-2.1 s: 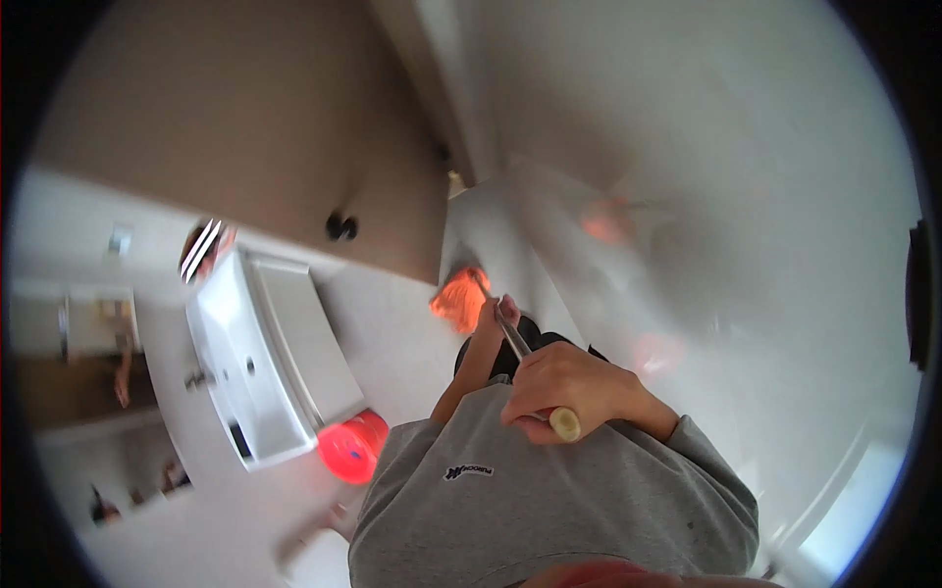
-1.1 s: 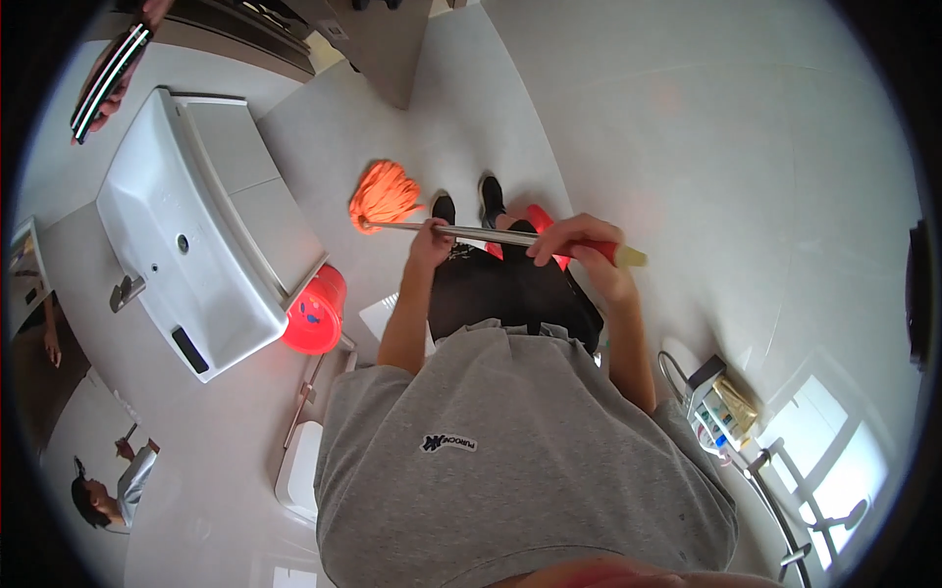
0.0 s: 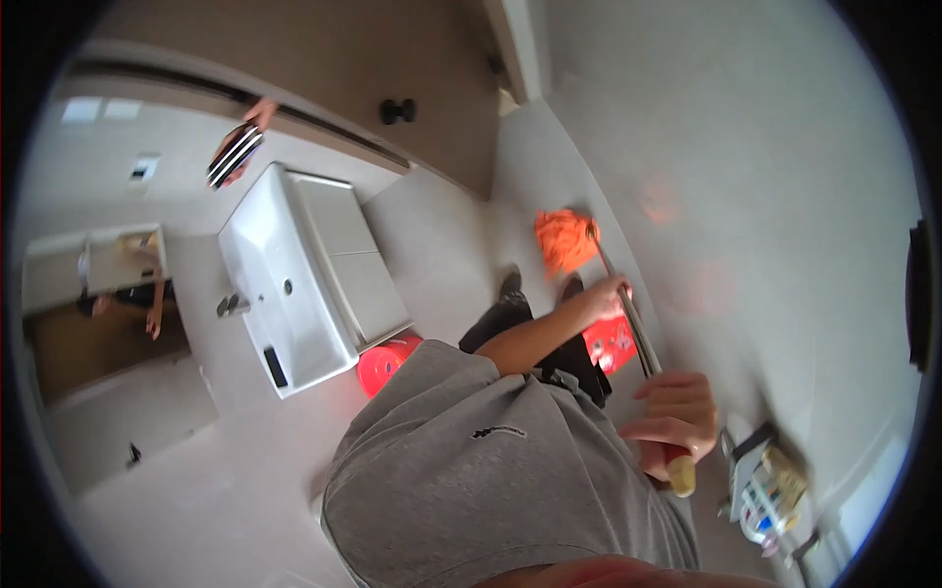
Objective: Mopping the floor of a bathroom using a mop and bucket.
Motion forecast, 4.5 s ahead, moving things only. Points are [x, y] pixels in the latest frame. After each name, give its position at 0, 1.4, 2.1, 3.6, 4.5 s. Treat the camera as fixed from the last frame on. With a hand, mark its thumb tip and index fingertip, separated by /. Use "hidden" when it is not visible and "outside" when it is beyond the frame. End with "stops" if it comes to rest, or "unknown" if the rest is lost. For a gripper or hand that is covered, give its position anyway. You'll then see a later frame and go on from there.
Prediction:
orange string mop with metal handle: [621, 294] [520, 288] [613, 317] [521, 309] [519, 271]
left hand: [626, 280]/[621, 285] [523, 272]/[518, 273] [619, 307]/[612, 303] [509, 285]/[506, 290] [543, 264]/[541, 268]
right hand: [647, 425]/[629, 423] [548, 373]/[541, 359] [577, 424]/[580, 404] [581, 378]/[571, 369] [483, 364]/[471, 338]

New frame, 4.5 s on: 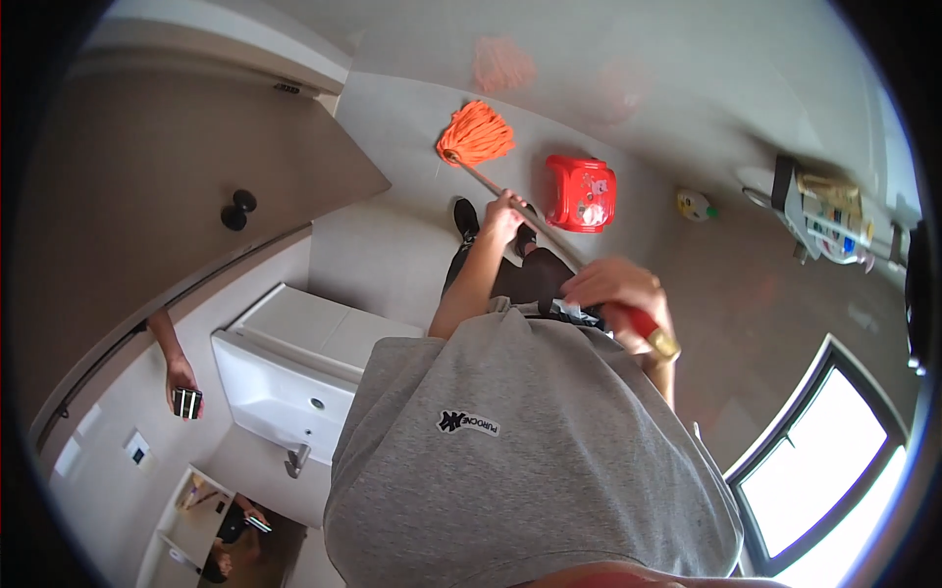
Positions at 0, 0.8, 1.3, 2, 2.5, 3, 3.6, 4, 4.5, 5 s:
orange string mop with metal handle: [524, 212] [393, 107] [397, 72] [378, 94] [363, 149] [419, 171] [574, 372] [591, 404] [500, 278] [465, 248]
left hand: [512, 188]/[514, 192] [406, 100]/[419, 112] [429, 88]/[433, 92] [398, 97]/[399, 99] [378, 139]/[383, 140] [396, 144]/[401, 157] [540, 311]/[539, 312] [557, 356]/[557, 354] [484, 246]/[482, 246] [455, 221]/[453, 221]
right hand: [614, 310]/[594, 301] [508, 191]/[479, 184] [470, 95]/[451, 91] [416, 128]/[400, 127] [379, 228]/[371, 216] [474, 271]/[465, 267] [621, 493]/[623, 488] [628, 520]/[628, 501] [552, 364]/[546, 348] [501, 332]/[496, 324]

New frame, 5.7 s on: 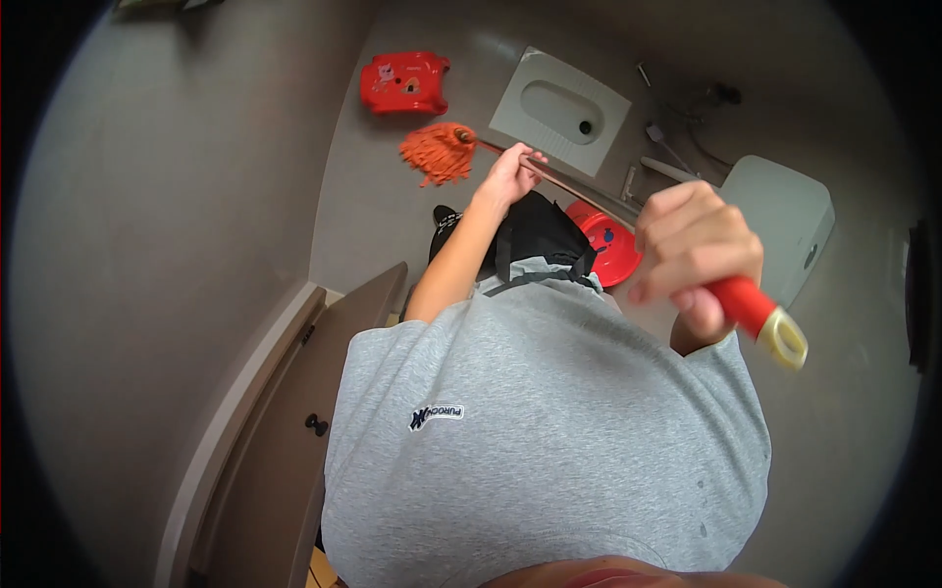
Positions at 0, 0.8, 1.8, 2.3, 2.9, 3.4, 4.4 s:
orange string mop with metal handle: [540, 169] [470, 196] [475, 191] [544, 158] [532, 168] [430, 220] [576, 130]
left hand: [531, 145]/[533, 152] [461, 183]/[461, 188] [451, 195]/[455, 195] [520, 134]/[526, 131] [517, 161]/[518, 160] [422, 220]/[427, 220] [633, 141]/[625, 141]
right hand: [677, 287]/[646, 290] [579, 209]/[552, 215] [588, 139]/[561, 132] [673, 230]/[658, 219] [698, 156]/[666, 131] [515, 166]/[503, 177] [792, 125]/[778, 90]

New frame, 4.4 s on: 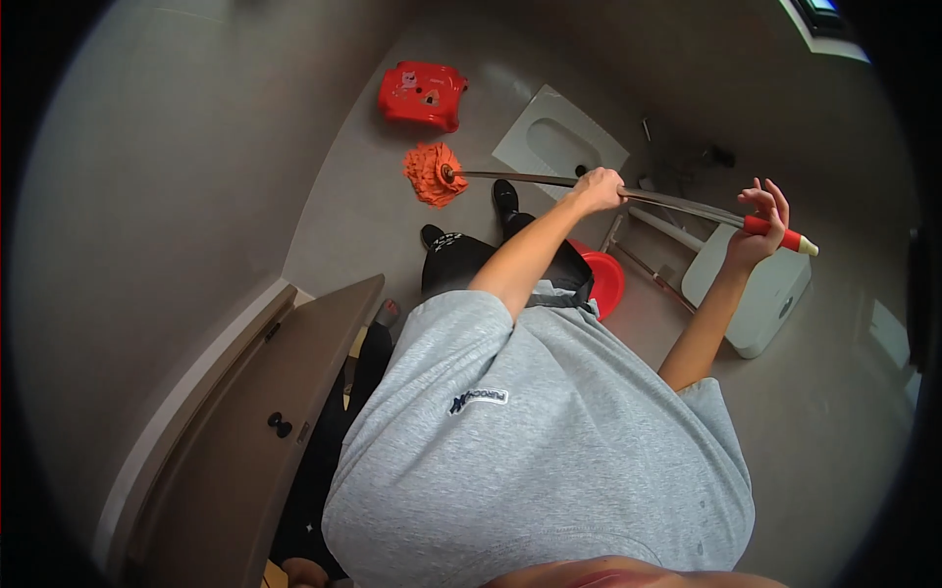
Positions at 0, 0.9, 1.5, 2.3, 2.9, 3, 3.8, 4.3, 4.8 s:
orange string mop with metal handle: [574, 182] [389, 245] [519, 163] [571, 167] [435, 223] [436, 230] [632, 131] [439, 172] [356, 301]
left hand: [623, 197]/[616, 195] [400, 229]/[387, 222] [513, 166]/[510, 152] [588, 177]/[583, 175] [441, 207]/[431, 213] [438, 214]/[429, 222] [614, 137]/[602, 142] [476, 157]/[473, 162] [373, 276]/[373, 280]
right hand: [770, 211]/[765, 177] [438, 259]/[428, 262] [653, 135]/[640, 137] [720, 182]/[699, 168] [515, 219]/[495, 220] [507, 238]/[485, 241] [804, 169]/[792, 142] [584, 122]/[562, 114] [379, 295]/[372, 302]

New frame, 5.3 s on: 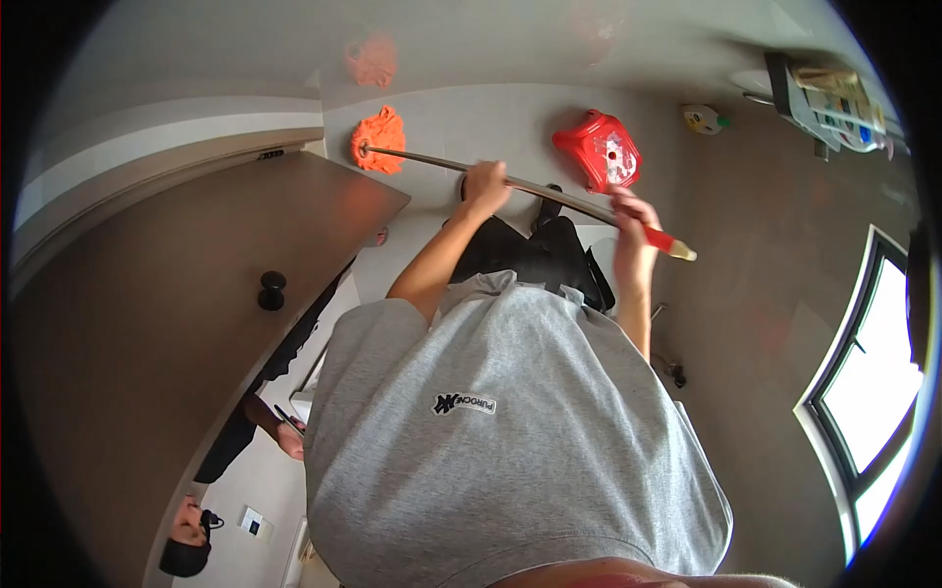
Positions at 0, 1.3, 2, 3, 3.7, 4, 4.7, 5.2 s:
orange string mop with metal handle: [508, 181] [479, 173] [475, 149] [684, 199] [483, 176] [462, 182] [725, 237] [636, 199]
left hand: [512, 178]/[500, 175] [473, 183]/[470, 186] [474, 256]/[474, 258] [669, 210]/[664, 193] [487, 175]/[478, 171] [462, 173]/[447, 160] [694, 225]/[680, 223] [629, 213]/[622, 209]
right hand: [623, 220]/[621, 201] [671, 205]/[661, 196] [612, 150]/[605, 139] [813, 315]/[803, 321] [605, 230]/[598, 230] [563, 231]/[551, 232] [801, 315]/[812, 316] [745, 276]/[749, 261]

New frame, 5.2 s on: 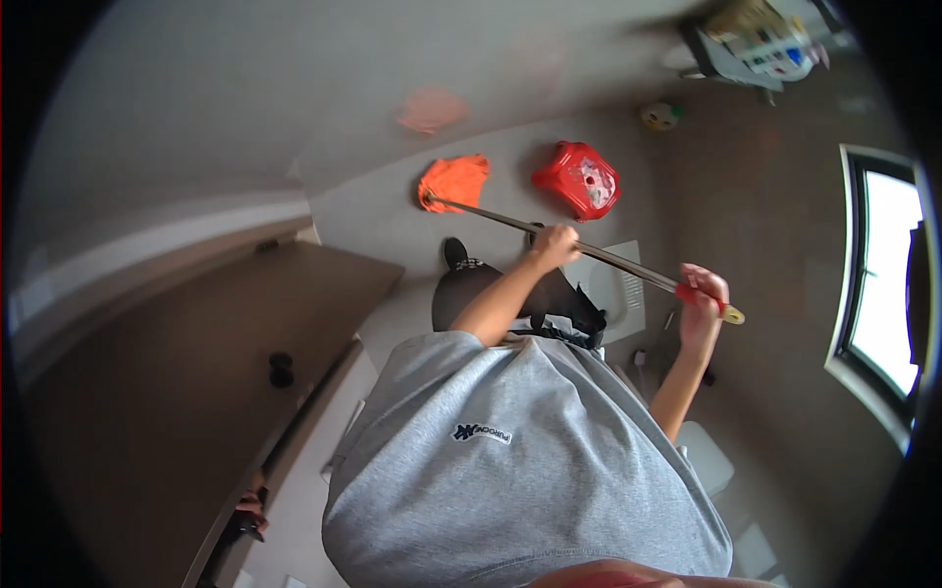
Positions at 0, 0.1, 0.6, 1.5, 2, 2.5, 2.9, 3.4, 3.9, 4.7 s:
orange string mop with metal handle: [559, 240] [498, 240] [429, 234] [529, 258] [405, 334] [390, 422] [420, 412] [420, 426] [385, 430] [352, 386]
brown door with black knob: [199, 382] [199, 382] [199, 382] [199, 382] [199, 382] [199, 382] [199, 420] [197, 430] [155, 263] [124, 279]
left hand: [572, 252]/[564, 249] [523, 241]/[518, 241] [450, 226]/[441, 233] [556, 245]/[547, 249] [428, 294]/[429, 294] [374, 419]/[385, 416] [416, 411]/[418, 405] [400, 426]/[405, 419] [372, 427]/[381, 421] [344, 378]/[347, 377]
right hand: [696, 299]/[698, 279] [633, 286]/[627, 270] [520, 281]/[507, 280] [687, 268]/[675, 244] [435, 327]/[415, 309] [280, 469]/[272, 473] [261, 448]/[257, 450] [275, 426]/[274, 428] [292, 237]/[281, 233] [283, 409]/[257, 408]

